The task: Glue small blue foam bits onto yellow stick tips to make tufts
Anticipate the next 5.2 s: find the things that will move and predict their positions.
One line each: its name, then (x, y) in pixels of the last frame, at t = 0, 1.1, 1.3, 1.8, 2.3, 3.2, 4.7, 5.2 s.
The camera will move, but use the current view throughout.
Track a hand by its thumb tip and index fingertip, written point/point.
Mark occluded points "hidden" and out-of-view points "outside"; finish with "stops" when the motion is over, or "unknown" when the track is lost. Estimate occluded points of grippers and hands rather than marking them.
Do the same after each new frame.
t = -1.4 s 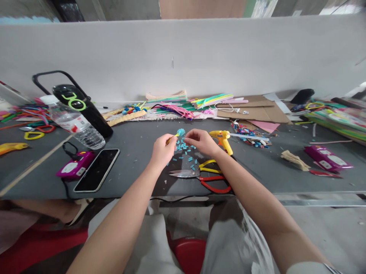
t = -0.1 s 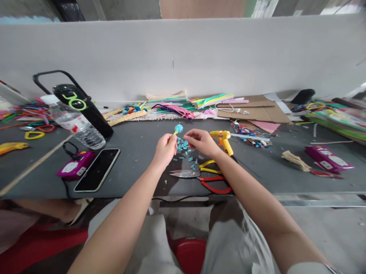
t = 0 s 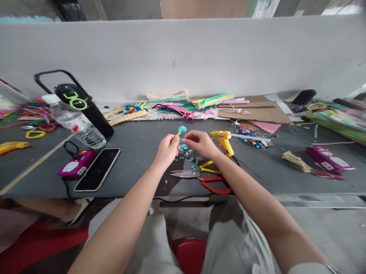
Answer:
yellow hot glue gun: (223, 139) (223, 139) (223, 139) (223, 139) (223, 139) (223, 139) (204, 139) (203, 139)
left hand: (179, 137)/(178, 144) (182, 137)/(179, 146) (182, 136)/(180, 147) (182, 134)/(179, 147) (172, 139)/(171, 144) (179, 138)/(177, 145) stops
right hand: (182, 141)/(184, 142) (183, 143)/(182, 144) (183, 140)/(184, 143) (184, 140)/(185, 143) (183, 143)/(188, 149) (181, 143)/(183, 146) (198, 144)/(201, 150) (198, 145)/(201, 151)

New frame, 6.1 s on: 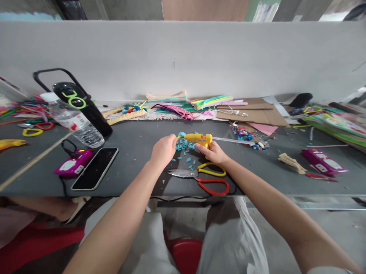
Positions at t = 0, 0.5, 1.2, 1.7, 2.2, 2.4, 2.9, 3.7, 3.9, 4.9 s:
yellow hot glue gun: (201, 139) (202, 139) (203, 139) (215, 132) stops
right hand: (197, 145)/(195, 146) (197, 144)/(198, 149) (198, 144)/(202, 150) (209, 137)/(213, 139) (215, 137)/(229, 143) (207, 148)/(211, 151) (182, 141)/(182, 144) (190, 135)/(192, 137) (188, 137)/(189, 138) (187, 138)/(189, 140)

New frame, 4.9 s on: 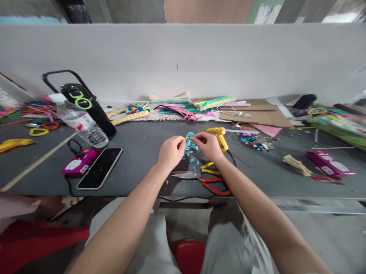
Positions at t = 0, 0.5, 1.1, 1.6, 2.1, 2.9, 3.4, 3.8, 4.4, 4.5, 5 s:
left hand: (185, 141)/(186, 145) (184, 140)/(185, 145) (186, 143)/(185, 150) (185, 144)/(184, 151) (186, 143)/(184, 150) (186, 144)/(184, 152) (185, 144)/(183, 151) (185, 144)/(182, 151) (182, 142)/(182, 149) (181, 141)/(181, 146) (180, 140)/(181, 144)
right hand: (191, 138)/(193, 141) (195, 137)/(196, 132) (193, 139)/(191, 138) (190, 142)/(191, 141) (193, 139)/(192, 138) (190, 143)/(190, 140) (190, 145)/(188, 140) (189, 145)/(188, 140) (194, 141)/(191, 137) (195, 140)/(194, 141) (218, 143)/(233, 147)

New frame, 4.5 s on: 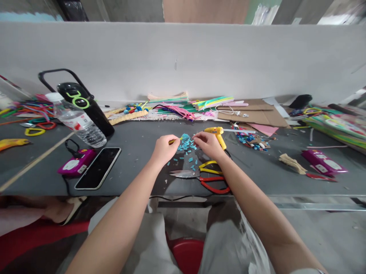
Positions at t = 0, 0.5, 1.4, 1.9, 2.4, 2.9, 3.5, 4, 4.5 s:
yellow stick with blue foam tuft: (184, 138) (183, 137) (179, 136) (178, 136) (179, 136) (179, 136) (178, 136) (174, 134) (173, 133)
yellow hot glue gun: (217, 134) (216, 135) (202, 140) (202, 139) (202, 139) (202, 139) (202, 139) (214, 134) (215, 135)
left hand: (180, 140)/(180, 146) (178, 140)/(180, 144) (177, 139)/(179, 142) (177, 139)/(179, 142) (177, 139)/(179, 142) (177, 139)/(178, 142) (175, 139)/(178, 142) (172, 136)/(173, 138) (172, 135)/(173, 139)
right hand: (194, 139)/(193, 140) (217, 143)/(231, 147) (194, 146)/(193, 143) (195, 145)/(192, 140) (195, 146)/(191, 138) (195, 146)/(191, 139) (196, 146)/(192, 139) (207, 138)/(211, 142) unknown

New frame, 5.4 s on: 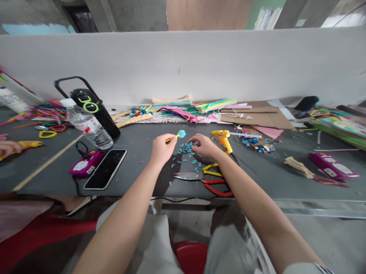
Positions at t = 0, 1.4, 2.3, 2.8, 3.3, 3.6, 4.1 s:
left hand: (177, 138)/(178, 140) (182, 135)/(182, 141) (183, 134)/(183, 143) (177, 135)/(179, 137) (180, 138)/(182, 139) stops
right hand: (194, 147)/(189, 144) (186, 138)/(187, 140) (186, 138)/(187, 141) (191, 134)/(192, 137) stops

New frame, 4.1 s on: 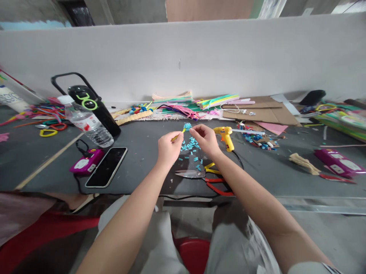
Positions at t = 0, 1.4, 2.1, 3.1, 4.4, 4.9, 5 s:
yellow stick with blue foam tuft: (186, 128) (187, 131) (188, 133) stops
left hand: (183, 134)/(185, 136) (183, 136)/(185, 139) (183, 138)/(185, 140) (183, 137)/(184, 141) (183, 135)/(181, 147) stops
right hand: (190, 130)/(192, 133) (192, 131)/(192, 124) (190, 135)/(190, 131) (189, 138)/(189, 132) (192, 133)/(189, 130) stops

